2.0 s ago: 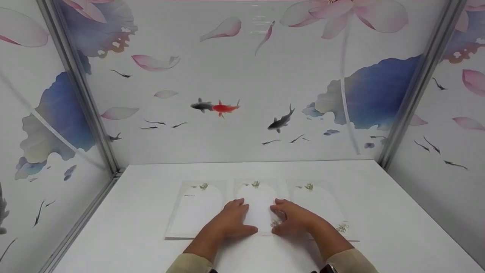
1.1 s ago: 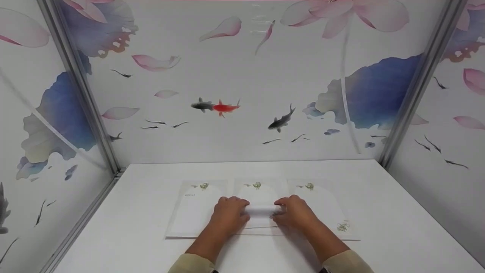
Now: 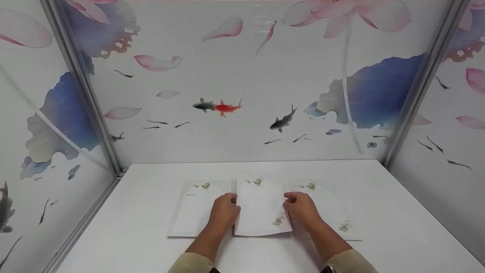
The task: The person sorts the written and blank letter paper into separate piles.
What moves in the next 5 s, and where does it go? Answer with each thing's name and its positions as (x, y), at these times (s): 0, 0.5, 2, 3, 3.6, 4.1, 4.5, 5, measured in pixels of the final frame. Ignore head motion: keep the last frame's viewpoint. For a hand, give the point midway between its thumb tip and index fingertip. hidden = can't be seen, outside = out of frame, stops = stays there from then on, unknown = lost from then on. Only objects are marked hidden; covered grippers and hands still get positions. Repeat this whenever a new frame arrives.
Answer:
blank floral letter paper: (262, 206) (278, 197) (323, 209) stops
left hand: (241, 201) (256, 200) (301, 213) (251, 190) (245, 192) (255, 217) (254, 218) (254, 213)
right hand: (288, 200) (304, 194) (352, 206) (293, 186) (276, 192) (274, 219) (275, 219) (276, 213)

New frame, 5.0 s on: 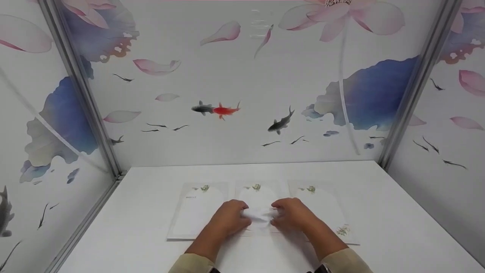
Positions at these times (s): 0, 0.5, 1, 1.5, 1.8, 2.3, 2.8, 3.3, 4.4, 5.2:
blank floral letter paper: (261, 206) (261, 206) (258, 198) (263, 195) (277, 194) (308, 195) (321, 199) (322, 209) stops
left hand: (253, 215) (251, 209) (238, 197) (242, 195) (255, 197) (286, 201) (298, 210) (300, 216) (261, 194) (250, 200)
right hand: (275, 214) (280, 203) (285, 196) (290, 193) (304, 193) (336, 194) (348, 198) (351, 206) (295, 193) (274, 199)

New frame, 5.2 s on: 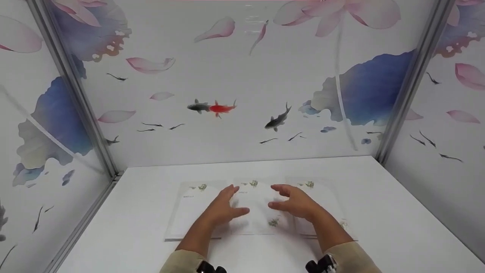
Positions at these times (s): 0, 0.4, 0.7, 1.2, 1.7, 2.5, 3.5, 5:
written floral letter paper: (258, 206) (259, 205) (258, 205) (259, 202) (260, 203) (258, 189) (211, 201) (200, 210)
left hand: (248, 198) (252, 215) (252, 217) (253, 213) (249, 206) (238, 190) (189, 197) (211, 186)
right hand: (272, 196) (271, 216) (272, 219) (272, 214) (274, 203) (285, 187) (239, 197) (265, 188)

